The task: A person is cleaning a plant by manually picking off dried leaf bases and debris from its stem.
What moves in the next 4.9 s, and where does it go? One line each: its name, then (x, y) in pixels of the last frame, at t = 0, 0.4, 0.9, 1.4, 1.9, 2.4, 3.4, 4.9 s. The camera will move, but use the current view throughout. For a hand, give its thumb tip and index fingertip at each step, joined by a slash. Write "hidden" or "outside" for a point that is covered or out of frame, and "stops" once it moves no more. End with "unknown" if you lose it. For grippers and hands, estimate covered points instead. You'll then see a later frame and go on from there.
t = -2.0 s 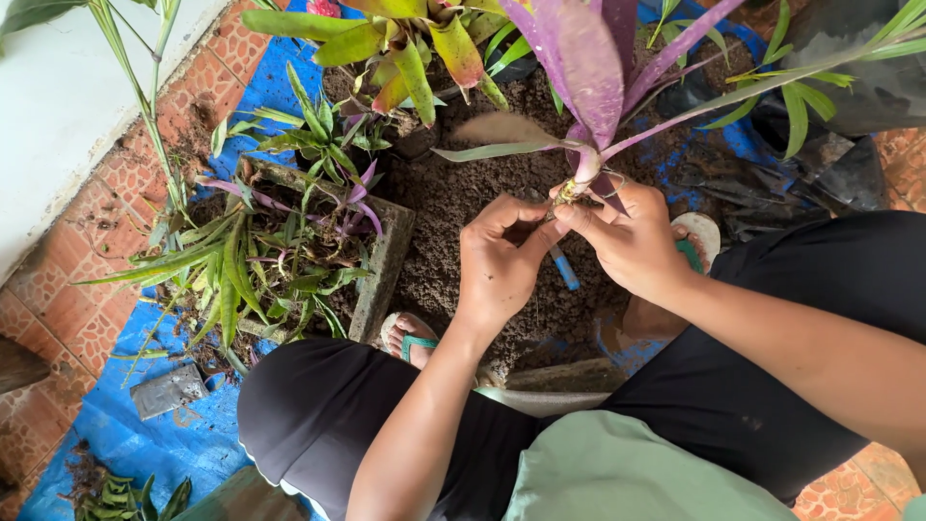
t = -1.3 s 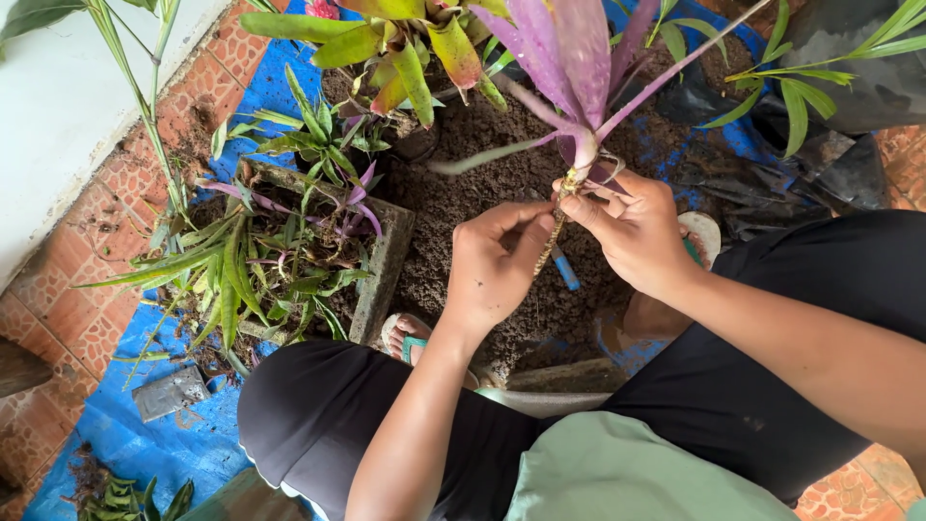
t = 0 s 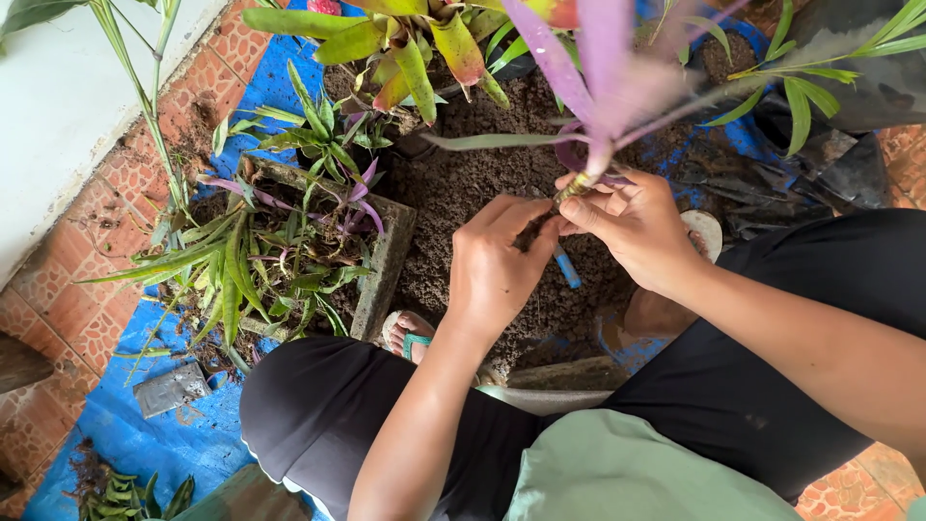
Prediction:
purple and green leafy plant with long stem: (599, 148) (603, 154) (604, 156) (594, 151) (622, 122) (630, 126) (584, 156) (632, 156)
left hand: (553, 216)/(548, 202) (557, 220)/(550, 218) (562, 217)/(559, 215) (523, 205)/(540, 208) (555, 214)/(541, 202) (562, 214)/(540, 197) (538, 236)/(532, 246) (386, 205)/(399, 199)
right hand: (564, 199)/(562, 190) (566, 195)/(579, 205) (567, 199)/(564, 202) (570, 204)/(559, 193) (545, 210)/(551, 219) (563, 195)/(558, 196) (545, 224)/(570, 231) (563, 209)/(557, 212)

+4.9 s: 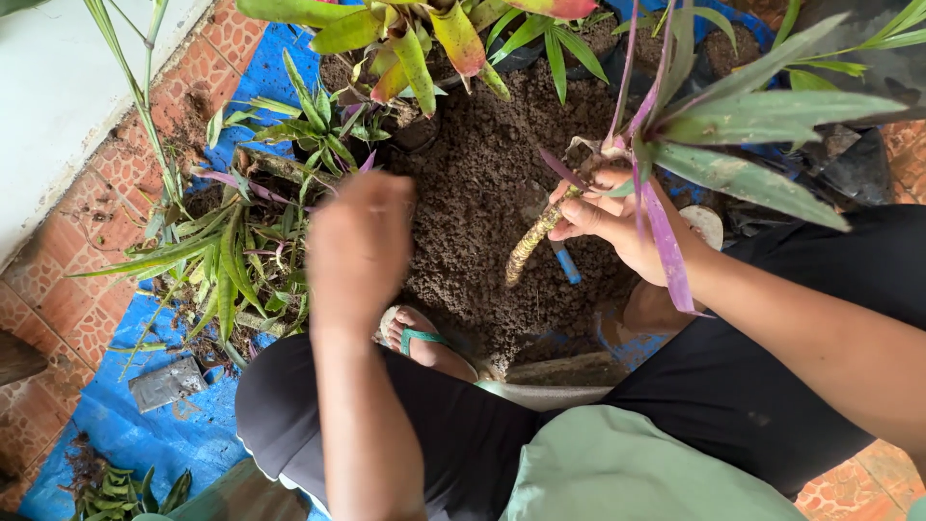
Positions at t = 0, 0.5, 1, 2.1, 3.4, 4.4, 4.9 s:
purple and green leafy plant with long stem: (639, 148) (649, 127) (629, 122) (625, 132) (636, 126) (629, 127) (639, 132)
left hand: (385, 196)/(399, 190) (553, 224)/(544, 196) (560, 210)/(581, 211) (540, 211)/(546, 209) (569, 219)/(545, 201) (562, 217)/(552, 200) (555, 211)/(566, 206)
right hand: (567, 201)/(560, 205) (544, 193)/(558, 175) (564, 185)/(570, 190) (568, 186)/(573, 180) (575, 183)/(580, 175) (573, 183)/(574, 168) (574, 186)/(579, 175)

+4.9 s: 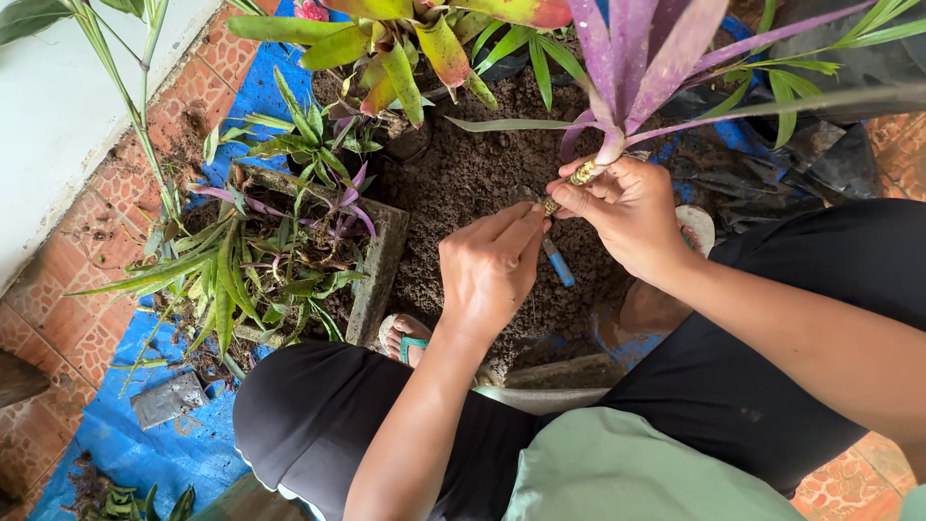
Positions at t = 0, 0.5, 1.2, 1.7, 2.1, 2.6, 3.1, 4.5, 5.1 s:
purple and green leafy plant with long stem: (616, 137) (622, 142) (604, 150) (601, 153) (614, 142) (607, 131) (606, 132) (628, 145) (635, 140)
left hand: (538, 216)/(549, 210) (533, 222)/(555, 216) (529, 217)/(531, 211) (529, 216)/(532, 212) (504, 210)/(513, 219) (550, 235)/(525, 197) (551, 214)/(537, 195) (554, 208)/(564, 210) (567, 212)/(573, 209)

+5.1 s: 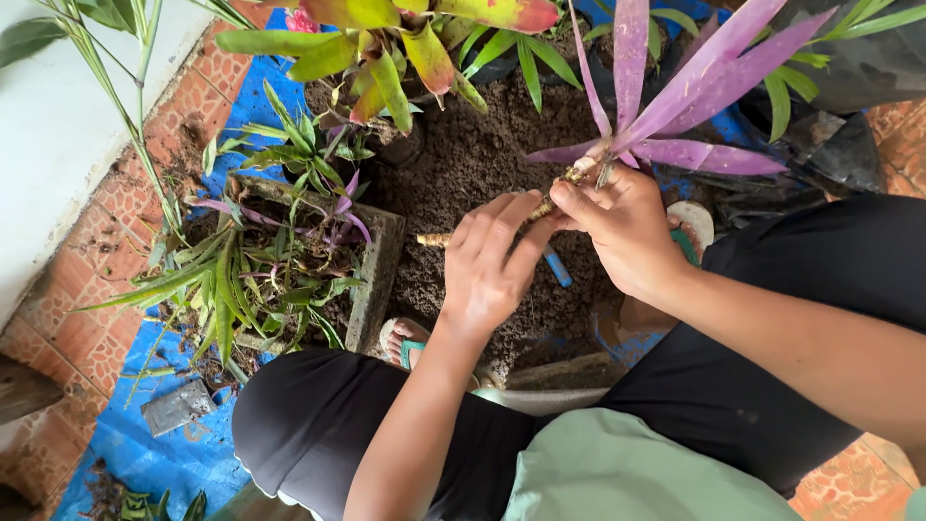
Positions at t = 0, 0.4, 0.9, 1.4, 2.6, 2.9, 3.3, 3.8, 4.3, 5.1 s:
purple and green leafy plant with long stem: (615, 143) (607, 141) (584, 156) (579, 152) (582, 154) (579, 155) (571, 162) (566, 168) (567, 162) (560, 160)
left hand: (549, 218)/(555, 214) (537, 215)/(522, 208) (513, 207)/(511, 197) (526, 209)/(528, 209) (514, 204)/(505, 191) (524, 213)/(515, 195) (521, 213)/(520, 209) (508, 214)/(517, 211) (514, 231)/(517, 221) (377, 215)/(393, 226)
right hand: (555, 185)/(561, 190) (551, 185)/(553, 188) (543, 195)/(537, 180) (551, 193)/(548, 182) (543, 195)/(560, 189) (543, 201)/(564, 192) (542, 209)/(562, 201) (538, 220)/(555, 209) stops

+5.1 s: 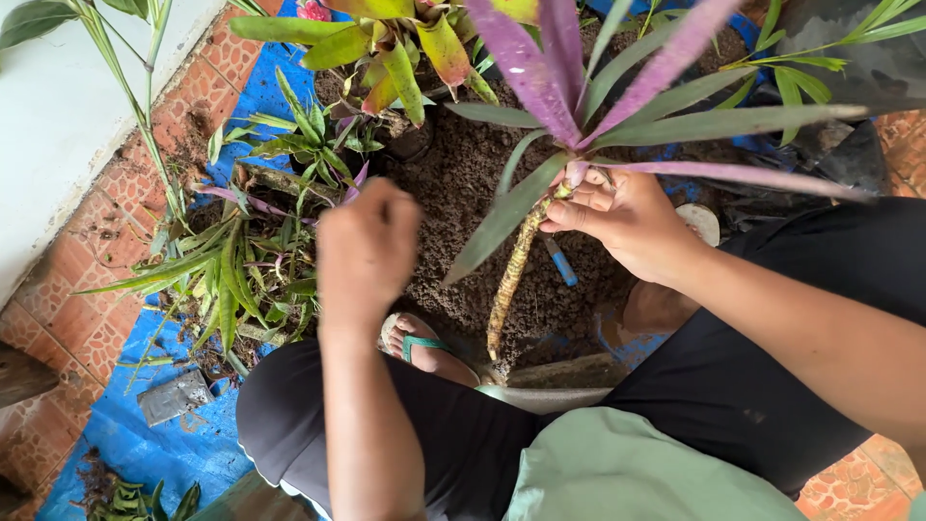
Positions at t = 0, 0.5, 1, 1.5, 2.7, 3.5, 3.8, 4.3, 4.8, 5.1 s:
purple and green leafy plant with long stem: (579, 153) (603, 155) (606, 154) (615, 150) (619, 146) (612, 147) (608, 140) (600, 159) (602, 157) (611, 146)
left hand: (393, 202)/(409, 213) (506, 234)/(490, 199) (540, 216)/(527, 198) (530, 213)/(529, 193) (539, 210)/(526, 181) (539, 206)/(531, 190) (546, 209)/(537, 193) (532, 215)/(534, 210) (511, 214)/(525, 211) (522, 214)/(532, 203)
right hand: (553, 213)/(567, 201) (560, 202)/(545, 158) (559, 195)/(551, 165) (566, 192)/(564, 157) (569, 183)/(560, 146) (553, 180)/(560, 158) (546, 181)/(553, 153) (540, 193)/(554, 190) (537, 205)/(554, 173) (550, 188)/(559, 165)

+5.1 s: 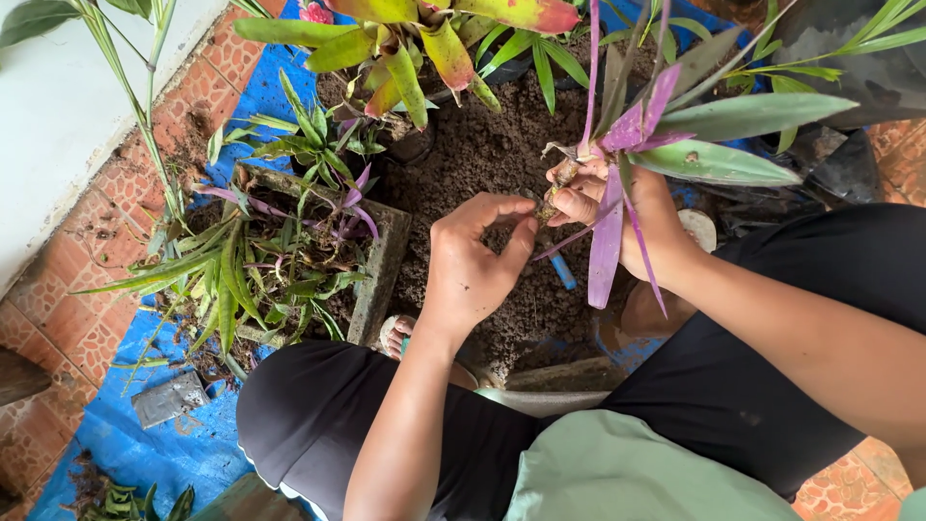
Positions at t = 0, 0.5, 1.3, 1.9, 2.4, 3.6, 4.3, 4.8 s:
purple and green leafy plant with long stem: (611, 151) (604, 165) (607, 152) (611, 145) (619, 141) (610, 149) (600, 169) (612, 159)
left hand: (522, 217)/(532, 206) (532, 225)/(537, 217) (503, 217)/(517, 224) (540, 215)/(538, 205) (534, 216)/(538, 199) (532, 207)/(538, 197) (517, 208)/(528, 217) (555, 223)/(540, 201)
right hand: (550, 192)/(558, 169) (560, 212)/(563, 184) (551, 188)/(555, 195) (549, 186)/(558, 157) (566, 179)/(563, 160) (556, 187)/(562, 189) (560, 221)/(564, 185) (556, 198)/(564, 203)

